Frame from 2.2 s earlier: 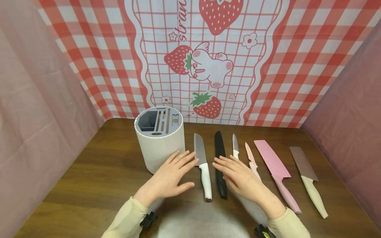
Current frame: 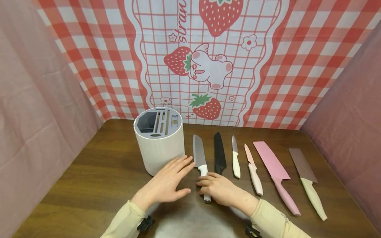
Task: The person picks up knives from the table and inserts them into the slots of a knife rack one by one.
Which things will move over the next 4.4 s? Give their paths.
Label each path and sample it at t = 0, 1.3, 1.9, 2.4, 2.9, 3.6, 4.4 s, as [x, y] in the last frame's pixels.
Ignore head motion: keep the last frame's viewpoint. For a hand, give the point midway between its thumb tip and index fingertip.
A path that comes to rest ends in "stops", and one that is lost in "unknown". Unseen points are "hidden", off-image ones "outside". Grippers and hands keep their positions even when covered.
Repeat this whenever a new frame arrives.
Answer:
white-handled steel knife: [202, 166] [204, 163] [205, 159] [205, 156] [206, 154] stops
right hand: [208, 190] [210, 185] [212, 178] [213, 172] [216, 167] [216, 165] [213, 159]

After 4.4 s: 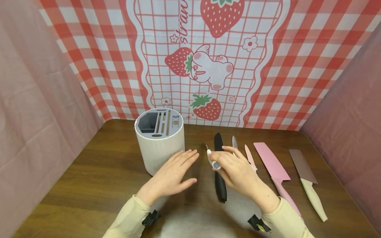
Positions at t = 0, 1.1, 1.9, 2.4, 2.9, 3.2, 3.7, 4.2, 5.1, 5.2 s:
white-handled steel knife: [210, 153] [211, 155] [211, 157] [209, 159] [208, 160] [207, 160] [206, 163] [206, 166] [207, 169] [207, 169]
left hand: [200, 166] [204, 162] [207, 157] [210, 155] [212, 154] [211, 154] [214, 153] stops
right hand: [214, 160] [213, 151] [217, 147] [215, 144] [214, 142] [214, 140] stops

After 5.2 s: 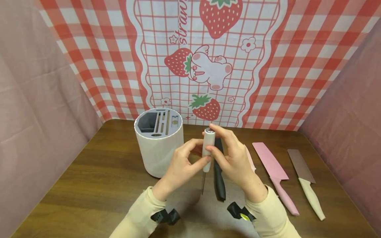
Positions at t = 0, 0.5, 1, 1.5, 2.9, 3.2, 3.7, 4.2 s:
white-handled steel knife: [206, 168] [206, 169] [207, 169] [207, 170] [206, 169] [206, 169] [202, 165] [198, 156]
left hand: [214, 151] [214, 151] [215, 151] [216, 151] [213, 150] [213, 149] [208, 144] [201, 133]
right hand: [212, 137] [212, 137] [214, 137] [218, 135] [223, 140] [223, 142] [225, 145] [226, 144]

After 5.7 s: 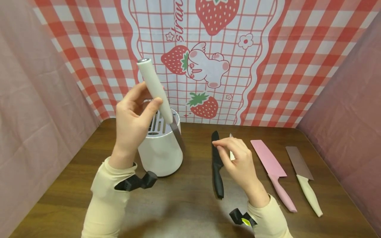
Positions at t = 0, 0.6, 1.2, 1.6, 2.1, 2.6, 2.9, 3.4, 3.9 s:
white-handled steel knife: [168, 120] [157, 106] [148, 93] [142, 84] [140, 79] [138, 76] [138, 77] [144, 81] [151, 91]
left hand: [164, 91] [149, 73] [136, 56] [128, 44] [126, 42] [125, 41] [127, 43] [137, 51] [147, 64]
right hand: [219, 144] [218, 145] [216, 149] [214, 150] [219, 147] [218, 148] stops

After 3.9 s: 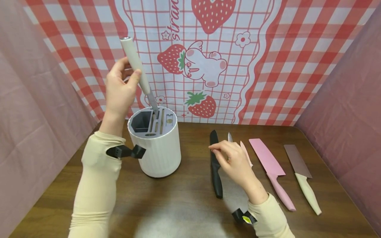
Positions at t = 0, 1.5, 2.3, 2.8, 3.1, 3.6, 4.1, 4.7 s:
white-handled steel knife: [147, 91] [153, 96] [153, 97] [140, 77] [132, 69] [128, 71] [140, 86] [147, 103]
left hand: [143, 64] [153, 70] [152, 71] [134, 46] [122, 36] [118, 37] [136, 58] [146, 79]

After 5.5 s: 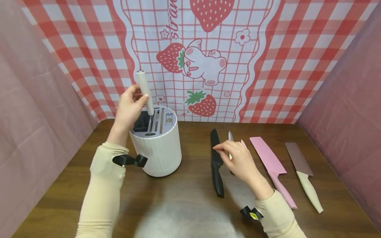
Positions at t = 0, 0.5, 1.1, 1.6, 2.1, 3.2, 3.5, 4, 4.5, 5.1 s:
left hand: [151, 91] [153, 96] [154, 96] [154, 96] [153, 96] [149, 93] [151, 94] [156, 96] [157, 97] [162, 100]
right hand: [219, 150] [219, 155] [220, 159] [220, 166] [220, 175] [220, 180] [219, 181] [219, 183] [220, 182] [221, 176]

